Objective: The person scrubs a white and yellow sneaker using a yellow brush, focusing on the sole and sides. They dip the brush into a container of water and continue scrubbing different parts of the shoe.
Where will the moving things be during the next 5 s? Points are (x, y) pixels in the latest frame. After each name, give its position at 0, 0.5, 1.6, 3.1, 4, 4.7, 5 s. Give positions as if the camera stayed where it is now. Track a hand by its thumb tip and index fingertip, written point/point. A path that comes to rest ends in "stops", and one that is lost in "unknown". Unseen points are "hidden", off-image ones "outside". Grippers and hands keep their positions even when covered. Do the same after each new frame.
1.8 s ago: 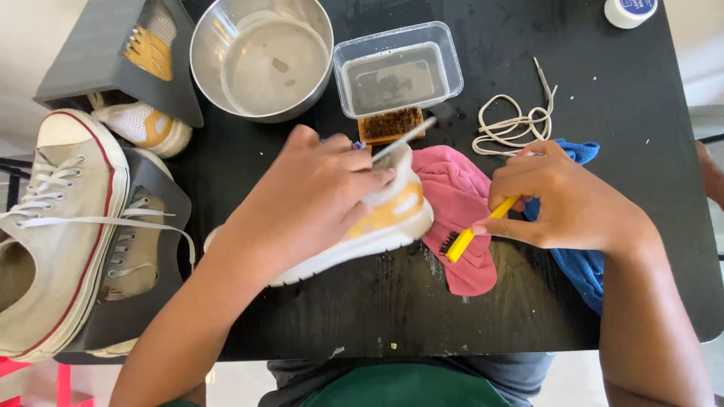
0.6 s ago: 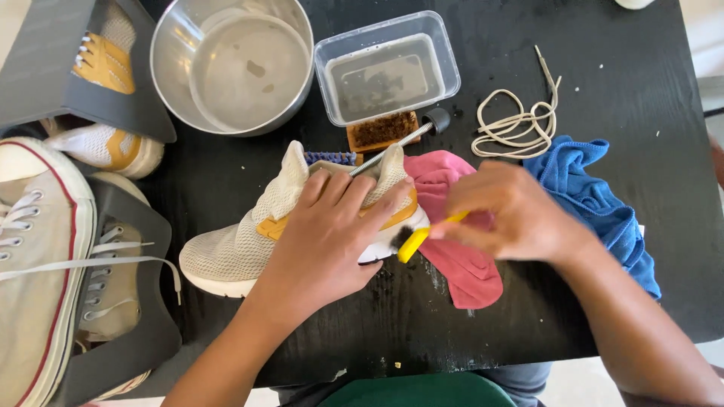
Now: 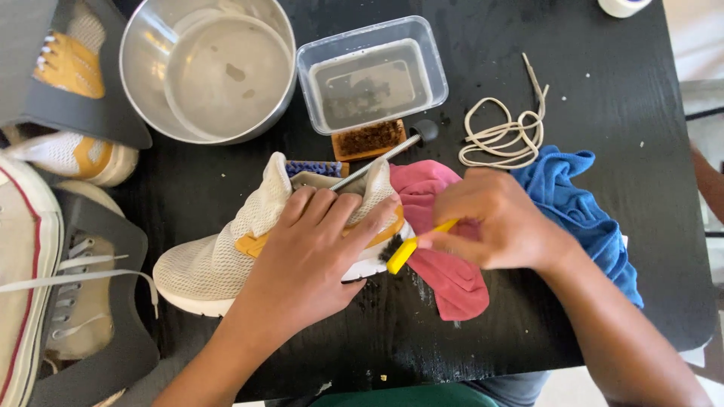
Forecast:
white and yellow sneaker: (283, 243) (272, 246) (269, 247) (264, 248) (265, 245) (264, 249) (264, 256)
yellow brush: (421, 240) (410, 267) (431, 245) (397, 267) (417, 261) (429, 258) (456, 148)
black shoe tree with metal spring rod: (373, 166) (369, 189) stops
left hand: (360, 272)/(390, 203) (346, 291)/(388, 225) (347, 292)/(387, 222) (350, 293)/(384, 225) (348, 294)/(386, 221) (348, 293)/(384, 226) (349, 292)/(384, 233)
right hand: (415, 245)/(441, 242) (405, 273)/(424, 266) (420, 253)/(461, 245) (393, 268)/(443, 270) (407, 266)/(436, 269) (416, 262)/(471, 255) (415, 195)/(434, 138)

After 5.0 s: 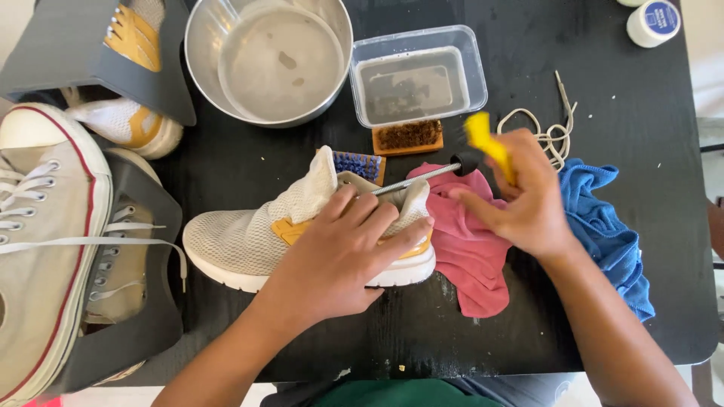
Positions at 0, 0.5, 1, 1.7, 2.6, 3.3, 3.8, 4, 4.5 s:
white and yellow sneaker: (308, 234) (308, 241) (320, 242) (352, 244) (342, 250) (371, 262) (371, 262) (371, 262) (376, 247)
yellow brush: (496, 149) (530, 154) (645, 242) (658, 331) (570, 288) (691, 234) (529, 268) (528, 300) (521, 194)
black shoe tree with metal spring rod: (407, 183) (425, 184) (456, 213) (494, 263) (546, 262) (442, 221) (437, 236) (428, 241) (536, 127)
left hand: (379, 279)/(424, 222) (376, 283)/(421, 233) (420, 261)/(403, 198) (402, 284)/(347, 220) (415, 281)/(366, 204) (266, 196)/(286, 211) (296, 230)/(308, 236) (323, 233)/(238, 175) (422, 287)/(397, 261)
right hand: (450, 192)/(474, 138) (503, 163)/(518, 149) (571, 206)/(585, 209) (595, 295)/(626, 318) (513, 253)/(505, 234) outside (532, 238)/(504, 220) (492, 266)/(499, 247) (534, 169)/(550, 179)

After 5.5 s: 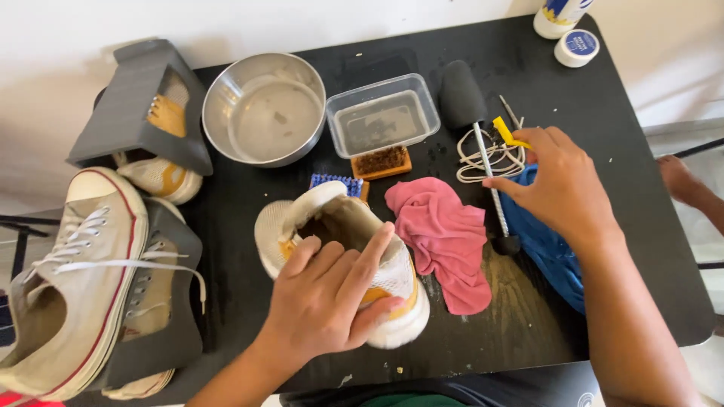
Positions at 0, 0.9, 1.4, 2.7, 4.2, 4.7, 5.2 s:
white and yellow sneaker: (345, 260) (290, 243) stops
yellow brush: (515, 140) (397, 252) (377, 247) (401, 257) (403, 257) (373, 258) (386, 258)
left hand: (399, 296)/(387, 225) (362, 284)/(357, 212) (364, 285)/(346, 208) (368, 285)/(338, 207) (370, 287)/(335, 195) (367, 281)/(338, 197) (367, 287)/(337, 195)
right hand: (486, 185)/(515, 136) (409, 253)/(379, 250) (390, 248)/(365, 249) (423, 254)/(386, 257) (431, 255)/(385, 259) (395, 265)/(353, 258) (412, 259)/(368, 251)

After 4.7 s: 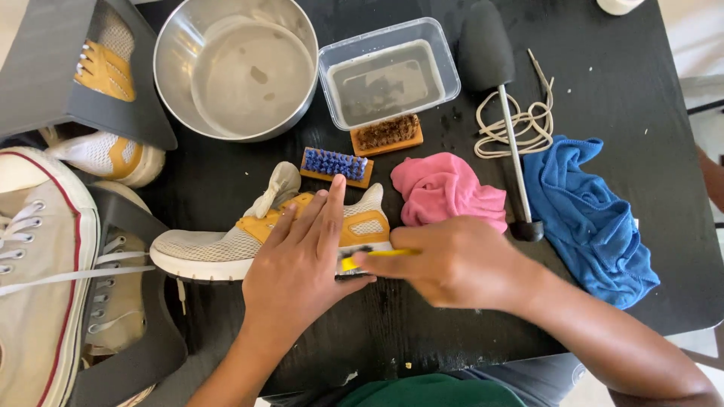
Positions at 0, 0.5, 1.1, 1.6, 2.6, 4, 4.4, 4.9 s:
white and yellow sneaker: (277, 237) (277, 236) (273, 238) (273, 240) (277, 236) (318, 289) (266, 304) (277, 291)
yellow brush: (382, 257) (399, 258) (377, 262) (410, 265) (417, 257) (430, 347) (404, 356) (429, 328)
left hand: (371, 275)/(340, 185) (372, 282)/(339, 184) (377, 276)/(340, 186) (370, 285)/(343, 189) (375, 279)/(341, 192) (398, 353)/(360, 272) (269, 352)/(226, 312) (324, 348)/(299, 296)
right hand: (408, 263)/(359, 258) (428, 258)/(378, 251) (405, 265)/(359, 263) (443, 268)/(390, 261) (452, 262)/(401, 257) (466, 334)/(387, 351) (433, 345)/(368, 379) (459, 309)/(397, 345)

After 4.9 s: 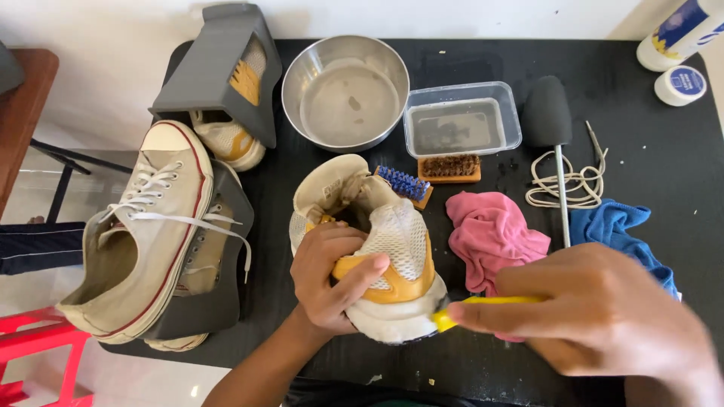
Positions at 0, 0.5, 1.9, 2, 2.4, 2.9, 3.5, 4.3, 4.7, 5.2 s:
yellow brush: (481, 306) (476, 310) (465, 308) (465, 311) (479, 302) (474, 306) (486, 293) (490, 286) (492, 288) (464, 307)
left hand: (393, 303)/(384, 255) (389, 284)/(394, 253) (415, 286)/(419, 259) (417, 287)/(422, 261) (424, 287)/(420, 257) (405, 282)/(412, 254) (400, 285)/(408, 258) (417, 295)/(415, 258) (408, 289)/(413, 260) (401, 296)/(407, 261)
right hand: (508, 300)/(454, 312) (498, 299)/(448, 319) (490, 299)/(444, 318) (490, 304)/(437, 322) (503, 305)/(455, 315) (499, 300)/(446, 318) (510, 290)/(466, 302) (511, 286)/(470, 294) (513, 281)/(473, 297) (466, 309)/(429, 325)

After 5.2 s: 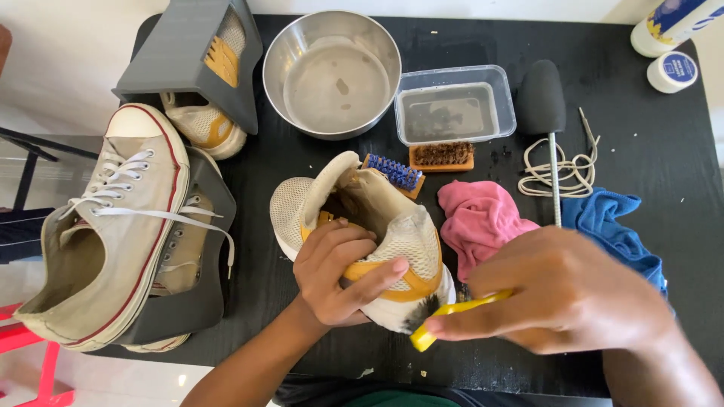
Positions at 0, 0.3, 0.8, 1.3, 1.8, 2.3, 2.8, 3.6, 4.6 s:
white and yellow sneaker: (362, 241) (368, 260) (364, 275) (375, 271) (378, 270) (376, 264) (375, 253) (335, 228) (332, 229)
yellow brush: (464, 309) (478, 279) (467, 310) (485, 306) (468, 338) (485, 322) (496, 312) (448, 278) (452, 276)
left hand: (397, 297)/(403, 260) (377, 295)/(371, 276) (355, 299)/(360, 297) (381, 301)/(386, 295) (382, 299)/(390, 297) (387, 292)/(402, 294) (407, 295)/(419, 273) (411, 293)/(417, 222) (407, 293)/(399, 229)
right hand: (466, 310)/(427, 327) (472, 288)/(453, 302) (467, 326)/(439, 344) (480, 324)/(455, 336) (458, 342)/(438, 373) (495, 307)/(445, 354) (519, 304)/(463, 316) (469, 290)/(424, 280) (475, 286)/(429, 276)

